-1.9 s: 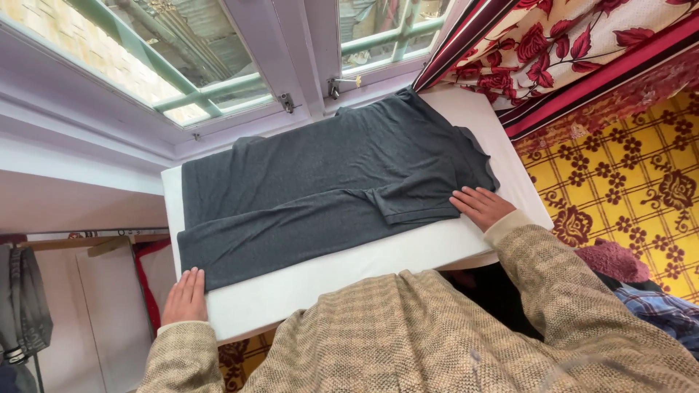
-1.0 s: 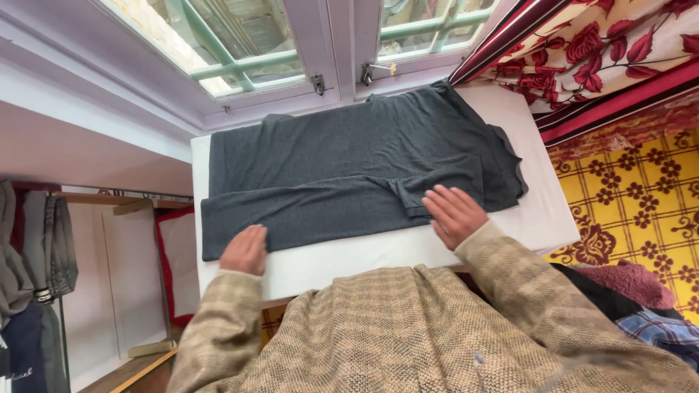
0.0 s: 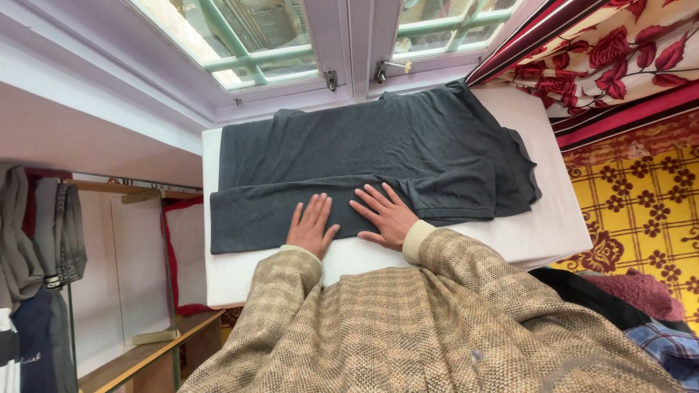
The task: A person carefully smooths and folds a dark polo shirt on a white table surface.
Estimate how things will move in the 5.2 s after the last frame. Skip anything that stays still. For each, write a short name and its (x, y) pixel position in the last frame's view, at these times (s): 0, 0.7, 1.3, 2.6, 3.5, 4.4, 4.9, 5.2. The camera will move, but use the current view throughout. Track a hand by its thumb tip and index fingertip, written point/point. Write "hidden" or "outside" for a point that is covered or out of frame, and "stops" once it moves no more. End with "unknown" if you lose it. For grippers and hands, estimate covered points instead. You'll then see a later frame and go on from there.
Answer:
dark grey polo shirt: (369, 170) (369, 170) (369, 170) (369, 172) (367, 203) stops
left hand: (338, 228)/(328, 200) (310, 229)/(297, 206) (254, 232)/(240, 210) (226, 256)/(233, 248) (229, 318)/(234, 306) (271, 299)/(265, 284) (322, 265)/(316, 237) (325, 250)/(324, 222)
right hand: (357, 237)/(349, 203) (356, 237)/(348, 203) (370, 245)/(357, 216) (487, 214)/(479, 205) (500, 271)/(490, 260) (466, 289)/(462, 261) (431, 270)/(417, 242) (396, 249)/(377, 224)

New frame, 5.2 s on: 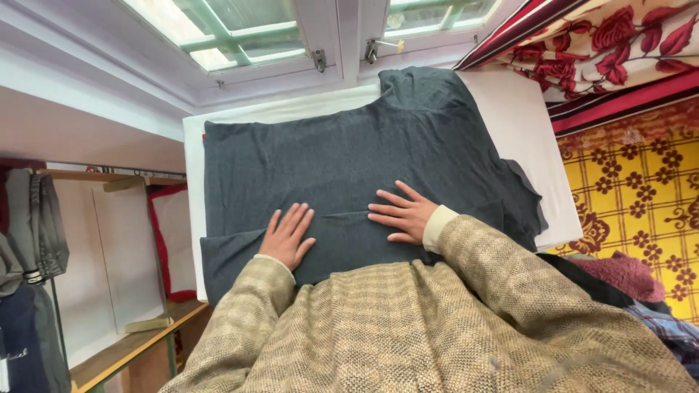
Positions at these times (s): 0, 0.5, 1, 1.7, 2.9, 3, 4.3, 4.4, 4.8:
dark grey polo shirt: (358, 189) (358, 189) (358, 189) (361, 177) (360, 162) (361, 164) (338, 148) stops
left hand: (317, 240)/(316, 212) (334, 183)/(335, 157) (236, 127)/(212, 117) (207, 113)/(201, 118) (214, 146)/(205, 160) (214, 139)/(209, 157) (225, 171)/(205, 151) (247, 181)/(236, 156) (234, 177)/(219, 154)
right hand: (389, 241)/(370, 216) (353, 185)/(341, 158) (385, 136)/(383, 108) (371, 140)/(368, 112) (323, 179)/(307, 155) (323, 179)/(307, 156) (337, 143)/(332, 113) (334, 151)/(327, 121) (323, 162)/(310, 132)

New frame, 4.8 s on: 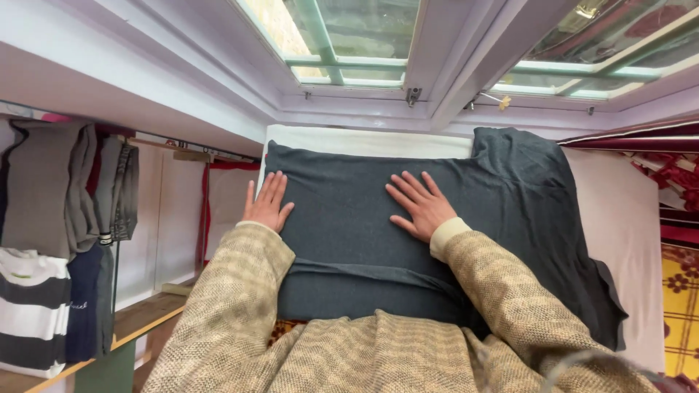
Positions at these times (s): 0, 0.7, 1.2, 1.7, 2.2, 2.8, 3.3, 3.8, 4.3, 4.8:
dark grey polo shirt: (423, 228) (423, 228) (413, 237) (419, 268) (430, 293) (442, 317) (428, 303) (429, 297) (427, 288) (427, 288)
left hand: (295, 204)/(286, 177) (332, 170)/(331, 145) (295, 162)/(296, 152) (280, 185)/(283, 178) (265, 236)/(273, 231) (253, 257)/(262, 249) (256, 268)/(268, 260) (270, 271)/(275, 265) (363, 256)/(357, 228) (348, 256)/(341, 228)
right hand: (390, 218)/(385, 185) (432, 175)/(425, 153) (512, 153)/(501, 146) (552, 216)/(546, 197) (535, 289)/(534, 286) (579, 340)/(572, 326) (537, 350)/(536, 333) (535, 358)/(538, 330) (392, 285)/(386, 254) (413, 272)/(411, 244)

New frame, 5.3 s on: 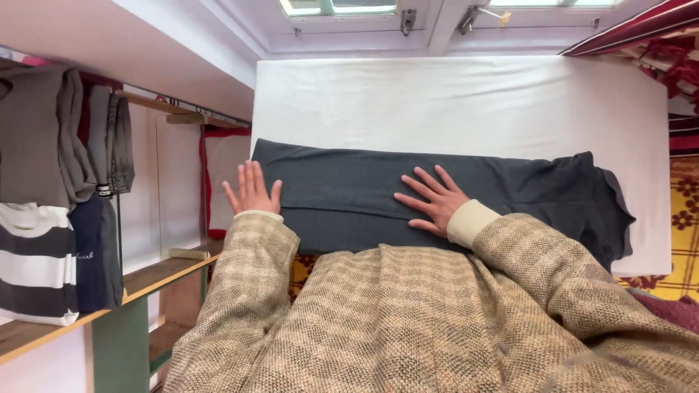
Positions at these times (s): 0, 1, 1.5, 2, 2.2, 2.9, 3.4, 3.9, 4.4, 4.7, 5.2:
left hand: (283, 185)/(261, 163) (298, 191)/(278, 168) (333, 188)/(337, 161) (493, 260)/(527, 226) (496, 249)/(507, 231) (424, 156)/(414, 153) (506, 247)/(534, 207) (516, 230)/(523, 206) (495, 203)/(497, 197) (488, 187)/(492, 178) (478, 183)/(481, 165)
right hand: (409, 226)/(395, 196) (410, 211)/(405, 177) (561, 232)/(565, 218) (549, 276)/(557, 256) (555, 270)/(562, 262) (610, 160)/(611, 159) (606, 220)/(611, 206) (570, 254)/(574, 243) (574, 202)/(590, 174) (583, 176)/(592, 161) (566, 189)/(576, 168)

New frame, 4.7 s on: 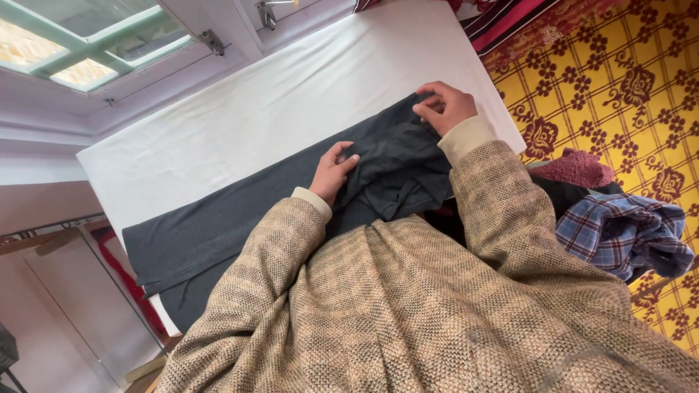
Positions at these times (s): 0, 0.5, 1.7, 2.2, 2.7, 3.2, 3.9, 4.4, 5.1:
dark grey polo shirt: (308, 199) (309, 199) (323, 194) stops
left hand: (357, 159)/(357, 149) (348, 160)/(343, 142) (401, 212)/(403, 208) (391, 217)/(392, 217) (380, 202)/(374, 196) (354, 155)/(336, 158) (368, 171)/(375, 172) (396, 196)/(392, 158) (385, 197)/(386, 168)
right hand: (416, 113)/(417, 96) (419, 126)/(416, 105) (447, 183)/(444, 175) (452, 200)/(444, 189) (441, 170)/(447, 166) (408, 119)/(413, 110) (436, 132)/(426, 138) (388, 172)/(384, 142) (371, 183)/(368, 153)

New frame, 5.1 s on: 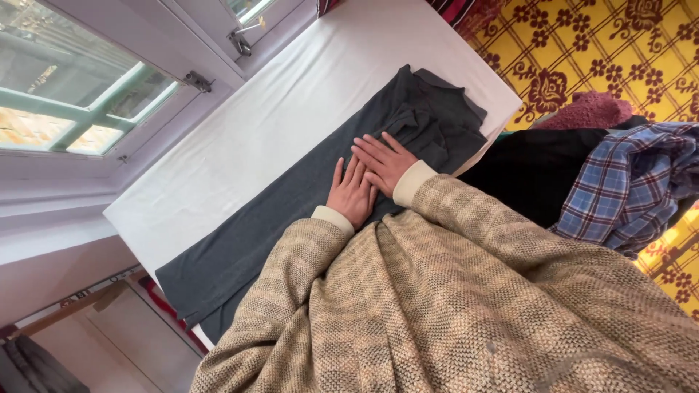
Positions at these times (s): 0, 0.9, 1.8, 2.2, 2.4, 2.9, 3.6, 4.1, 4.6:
dark grey polo shirt: (323, 198) (323, 198) (323, 198) (326, 208) (319, 214) (330, 200) (353, 172) (378, 159) (381, 154)
left hand: (379, 186)/(374, 159) (253, 261)/(221, 252) (177, 333)/(157, 353) (238, 337)/(241, 343) (224, 341)/(218, 348) (207, 316)/(181, 310) (295, 219)/(254, 201) (438, 160)/(409, 129) (476, 146)/(455, 116)
right hand: (361, 176)/(351, 148) (361, 188)/(350, 156) (358, 190)/(349, 162) (235, 275)/(216, 251) (192, 312)/(182, 290) (207, 247)/(203, 249) (315, 174)/(304, 175) (416, 125)/(396, 127) (464, 80)/(438, 86)

